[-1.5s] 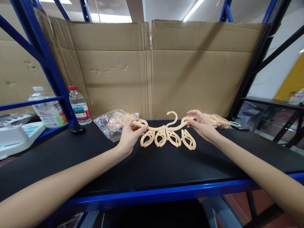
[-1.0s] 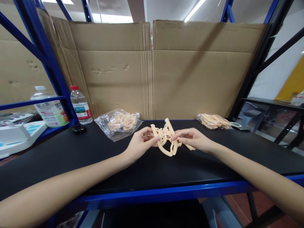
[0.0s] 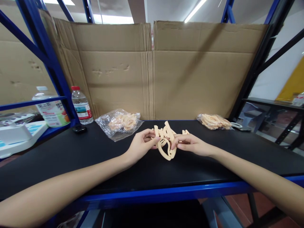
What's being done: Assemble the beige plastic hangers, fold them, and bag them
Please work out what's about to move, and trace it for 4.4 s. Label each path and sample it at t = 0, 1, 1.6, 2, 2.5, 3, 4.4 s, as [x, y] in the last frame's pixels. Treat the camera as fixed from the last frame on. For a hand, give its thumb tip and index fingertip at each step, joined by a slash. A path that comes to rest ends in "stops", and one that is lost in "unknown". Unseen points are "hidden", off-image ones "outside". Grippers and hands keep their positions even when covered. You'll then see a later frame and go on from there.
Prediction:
beige folding hanger: [166, 144] [172, 136] [177, 146] [177, 147] [169, 142] [167, 145] [168, 123]
beige folding hanger: [148, 139] [148, 139] [148, 139] [148, 139] hidden hidden [147, 132]
beige folding hanger: [161, 138] [161, 138] [161, 138] [161, 138] hidden hidden [159, 132]
beige folding hanger: [173, 137] [173, 137] [173, 137] [173, 137] hidden hidden [182, 135]
left hand: [162, 138]/[160, 136] [159, 139]/[160, 133] [168, 166]/[174, 158] [168, 162]/[174, 153] [164, 142]/[157, 142] [164, 142]/[158, 142] [165, 151]/[165, 136]
right hand: [178, 147]/[173, 151] [182, 134]/[176, 133] [179, 137]/[175, 139] [179, 144]/[171, 146] [179, 149]/[165, 140] [178, 149]/[166, 144] [177, 147]/[173, 136]

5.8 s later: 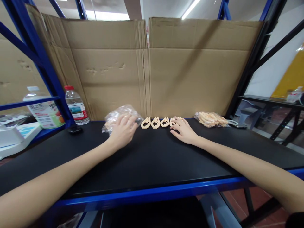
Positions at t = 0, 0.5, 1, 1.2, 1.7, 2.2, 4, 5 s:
beige folding hanger: [174, 122] [174, 123] [174, 123] [174, 123] [174, 123] [174, 123] [174, 123] [187, 127]
beige folding hanger: hidden [182, 123] [182, 123] [183, 122] [184, 121] [192, 132] [171, 138] [171, 140]
clear plastic bag: [122, 119] [167, 156] [168, 150] [170, 151] [170, 151] [170, 151] [163, 149] [167, 150]
left hand: [132, 130]/[138, 126] [162, 160]/[170, 146] [157, 160]/[166, 153] [159, 161]/[164, 159] [158, 159]/[170, 156] [158, 161]/[170, 158] [161, 168]/[171, 148] [156, 161]/[170, 153]
right hand: [172, 131]/[171, 130] [163, 140]/[161, 135] [166, 139]/[160, 137] [176, 124]/[169, 123] [192, 124]/[179, 121] [200, 134]/[192, 130] [175, 155]/[172, 157] [199, 124]/[196, 126]

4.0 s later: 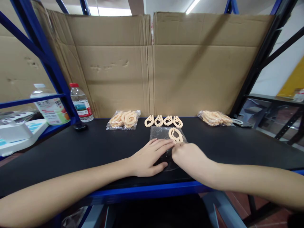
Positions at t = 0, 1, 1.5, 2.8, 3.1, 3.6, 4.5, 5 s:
beige folding hanger: [168, 121] [168, 121] [168, 121] [168, 122] [173, 122] [192, 123] [175, 134] [174, 135]
beige folding hanger: [178, 122] [191, 125] [184, 156] [158, 134] stops
left hand: [166, 165]/[176, 145] [161, 157]/[175, 150] stops
right hand: [179, 152]/[176, 154] [204, 122]/[200, 124] [206, 156]/[195, 153] [175, 121]/[164, 119] [180, 122]/[174, 121] [207, 119]/[203, 116] [179, 148]/[178, 149] [175, 131]/[172, 132]

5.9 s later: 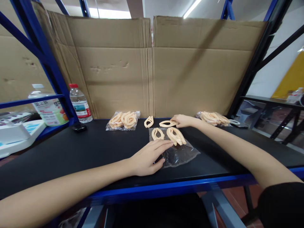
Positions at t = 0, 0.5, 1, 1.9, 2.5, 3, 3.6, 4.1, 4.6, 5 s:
beige folding hanger: [149, 122] [149, 122] [149, 122] [149, 122] [151, 123] [177, 117] [179, 145] [169, 132] stops
beige folding hanger: [168, 124] [195, 125] [170, 145] [156, 133] [156, 133] [156, 133] [156, 133] [156, 133] [156, 133] [158, 136]
clear plastic bag: [172, 148] [173, 148] [172, 146] [170, 147] [170, 145] [172, 145] [172, 144] [167, 142] [174, 143] [169, 135]
left hand: [163, 160]/[176, 146] [163, 160]/[176, 145] [162, 159]/[174, 141] [161, 159]/[173, 140] [161, 158]/[173, 146] [161, 158]/[174, 144] [160, 156]/[172, 137] [160, 156]/[173, 138] [150, 155]/[162, 150] [155, 144]/[153, 146]
right hand: [176, 125]/[171, 123] [208, 123]/[204, 121] [172, 154]/[173, 157] [173, 132]/[170, 135] [156, 122]/[150, 121] [186, 115]/[182, 116] [188, 162]/[182, 159] [174, 141]/[171, 138] [199, 141]/[186, 143] [187, 137]/[188, 140]

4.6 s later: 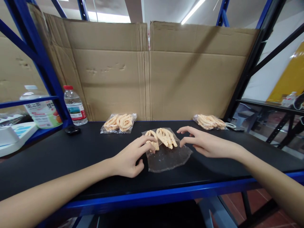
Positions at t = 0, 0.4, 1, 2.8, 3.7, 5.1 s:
clear plastic bag: [166, 148] [162, 140] [160, 140] [120, 110] [119, 119] [119, 119]
left hand: [144, 160]/[156, 155] [149, 149]/[147, 151] [146, 147]/[149, 147] [109, 98]/[110, 102] [151, 145]/[152, 144] [152, 146]/[155, 144]
right hand: [194, 145]/[181, 148] [182, 142]/[184, 144] [179, 140]/[174, 142] [135, 101]/[133, 100] [180, 126]/[177, 128] unknown

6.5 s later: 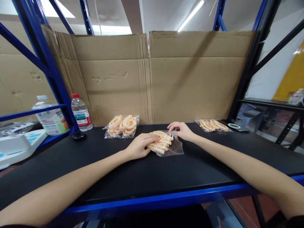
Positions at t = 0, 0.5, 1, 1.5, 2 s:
clear bag of beige hanger parts: [162, 143] [163, 147] [162, 143] [161, 143] [159, 149]
left hand: [151, 146]/[161, 139] [149, 138]/[149, 138] [146, 141]/[145, 145] [144, 143]/[142, 145] [144, 139]/[144, 142]
right hand: [172, 132]/[170, 133] [188, 139]/[182, 146] [184, 142]/[171, 136] [174, 148]/[163, 141] [164, 164]/[150, 150]

